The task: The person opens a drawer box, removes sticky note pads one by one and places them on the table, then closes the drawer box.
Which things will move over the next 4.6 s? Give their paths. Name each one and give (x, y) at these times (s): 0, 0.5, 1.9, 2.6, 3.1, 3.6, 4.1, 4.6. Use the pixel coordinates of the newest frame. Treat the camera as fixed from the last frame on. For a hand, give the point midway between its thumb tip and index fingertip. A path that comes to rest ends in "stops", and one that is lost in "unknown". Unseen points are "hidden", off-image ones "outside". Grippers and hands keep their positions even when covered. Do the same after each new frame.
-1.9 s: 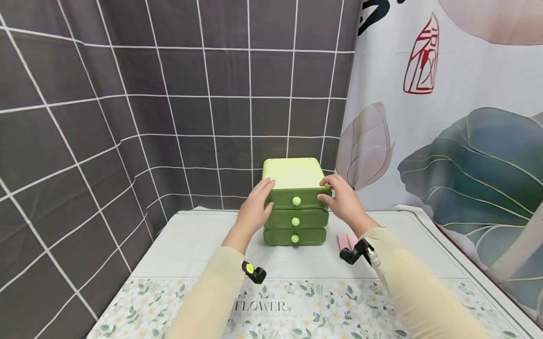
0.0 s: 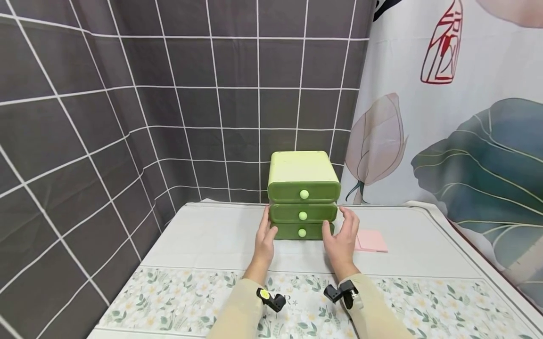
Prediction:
right hand: (336, 215) (307, 218) (305, 219) (305, 222) (305, 224) (305, 227) (305, 229) (305, 232)

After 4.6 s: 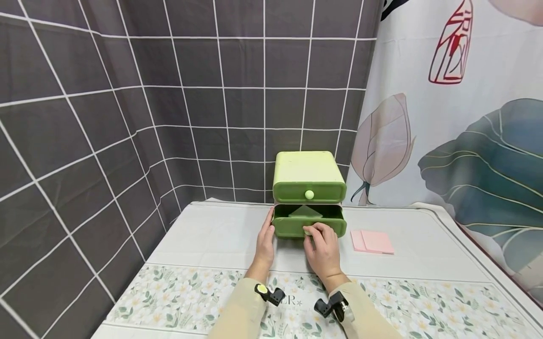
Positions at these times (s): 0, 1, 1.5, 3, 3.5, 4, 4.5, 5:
right hand: (310, 232) (310, 237) (311, 239) (316, 215) (317, 220) stops

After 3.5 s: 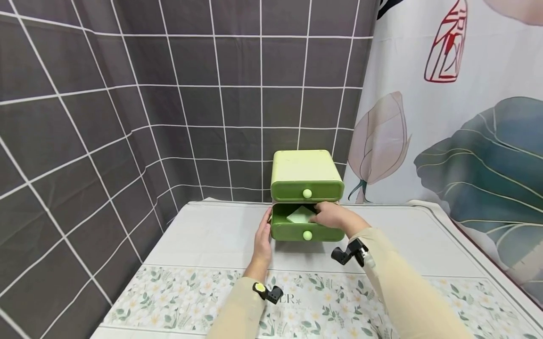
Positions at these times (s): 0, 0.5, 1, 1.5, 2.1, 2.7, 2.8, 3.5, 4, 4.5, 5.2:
light green sticky note pad: (302, 216) (300, 216) (301, 216) (301, 216) (300, 217) (302, 217) (302, 216) (301, 216) (298, 215) (299, 201) (317, 196)
right hand: (315, 219) (314, 223) (317, 223) (317, 222) (315, 222) (321, 220) (321, 220) (314, 220) (311, 215) (312, 200) (331, 192)

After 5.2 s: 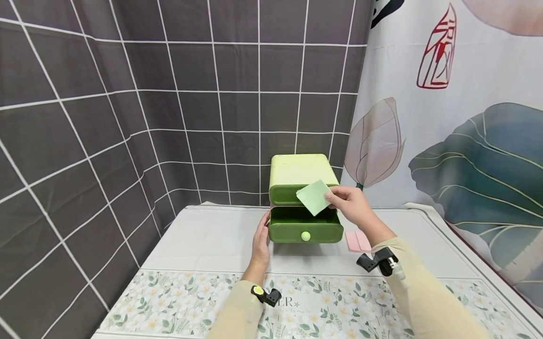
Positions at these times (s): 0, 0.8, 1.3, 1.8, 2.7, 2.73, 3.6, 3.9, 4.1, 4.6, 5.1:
light green sticky note pad: (315, 198) (355, 205) (372, 220) (381, 234) (379, 237) stops
right hand: (328, 194) (368, 203) (386, 221) (396, 234) (394, 239) (395, 239) (400, 243) stops

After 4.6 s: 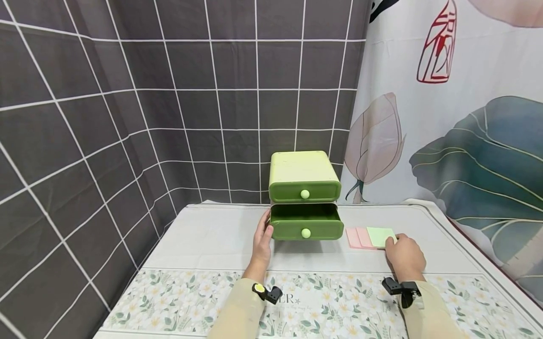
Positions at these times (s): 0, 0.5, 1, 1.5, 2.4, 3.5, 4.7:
green drawer with round knob: (305, 226) (305, 226) (305, 226) (305, 226) (305, 225) (305, 218) (304, 213)
right hand: (401, 241) (402, 241) (402, 237) (389, 220) (343, 219) (340, 216) (338, 214)

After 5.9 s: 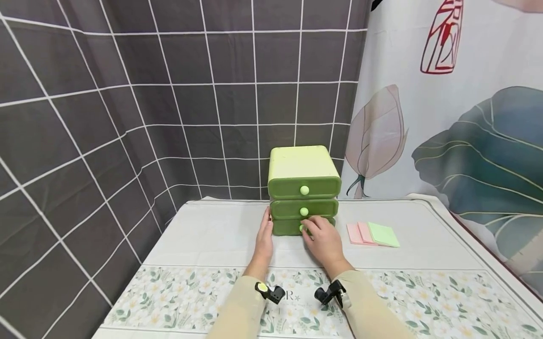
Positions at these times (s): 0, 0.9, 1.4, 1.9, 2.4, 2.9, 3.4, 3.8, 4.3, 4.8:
right hand: (306, 227) (304, 231) (304, 234) (304, 230) (303, 230) (304, 234) (305, 239) (306, 245) (307, 246) (306, 250)

